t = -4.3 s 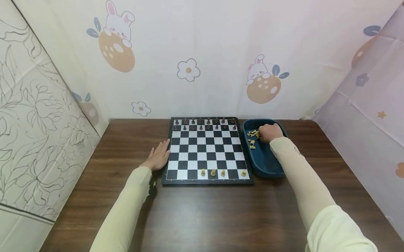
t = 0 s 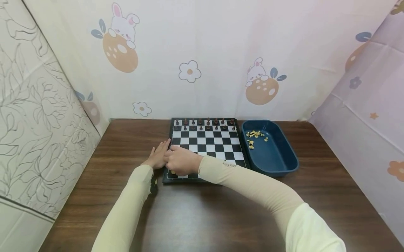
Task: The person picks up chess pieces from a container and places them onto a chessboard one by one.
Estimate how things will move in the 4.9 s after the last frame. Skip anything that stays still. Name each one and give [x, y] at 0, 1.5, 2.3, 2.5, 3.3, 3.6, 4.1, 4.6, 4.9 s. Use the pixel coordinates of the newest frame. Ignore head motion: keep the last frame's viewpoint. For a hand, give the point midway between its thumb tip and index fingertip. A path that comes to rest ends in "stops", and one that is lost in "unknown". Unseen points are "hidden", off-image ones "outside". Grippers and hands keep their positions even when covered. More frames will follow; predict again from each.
right hand: [178, 170] [215, 147] [259, 138] [264, 138] [261, 142] stops

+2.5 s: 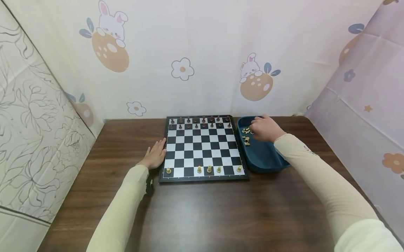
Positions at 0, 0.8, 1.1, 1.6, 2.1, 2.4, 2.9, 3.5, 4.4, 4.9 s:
gold chess knight: [247, 139] [247, 139] [247, 139] [247, 139] [247, 139] [247, 139] [247, 139] [251, 139] [245, 139] [236, 151]
right hand: [260, 134] [256, 138] [255, 139] [256, 139] [255, 139] [254, 139] [255, 140] [260, 138] [254, 139] [243, 151]

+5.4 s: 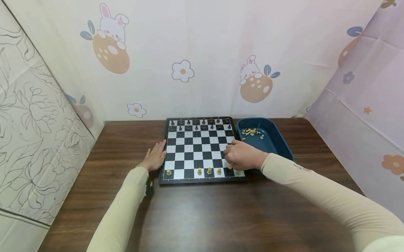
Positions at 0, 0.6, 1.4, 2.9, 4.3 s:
right hand: [237, 165] [233, 170] [252, 145] [254, 145] [256, 144]

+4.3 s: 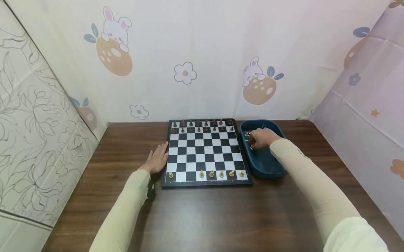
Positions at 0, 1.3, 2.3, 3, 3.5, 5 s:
gold chess knight: [252, 147] [247, 143] [211, 156] [191, 165] [183, 172] [181, 176]
right hand: [259, 147] [255, 143] [217, 157] [197, 165] [188, 173] [191, 172]

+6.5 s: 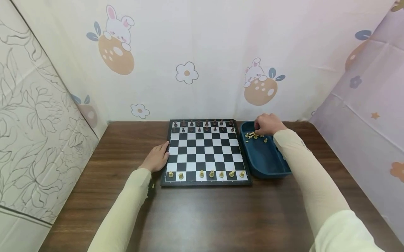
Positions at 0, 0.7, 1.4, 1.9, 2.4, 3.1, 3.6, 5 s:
gold chess bishop: hidden hidden hidden [261, 134] [262, 133] [259, 135] [256, 136] [230, 148]
right hand: [263, 131] [265, 135] [265, 136] [267, 134] [269, 133] [267, 134] [265, 135] [237, 149]

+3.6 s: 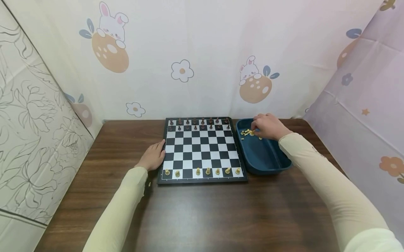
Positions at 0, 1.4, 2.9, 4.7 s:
gold chess bishop: [252, 133] [226, 145] [191, 167] [188, 172]
right hand: [260, 133] [233, 146] [197, 167] [218, 153]

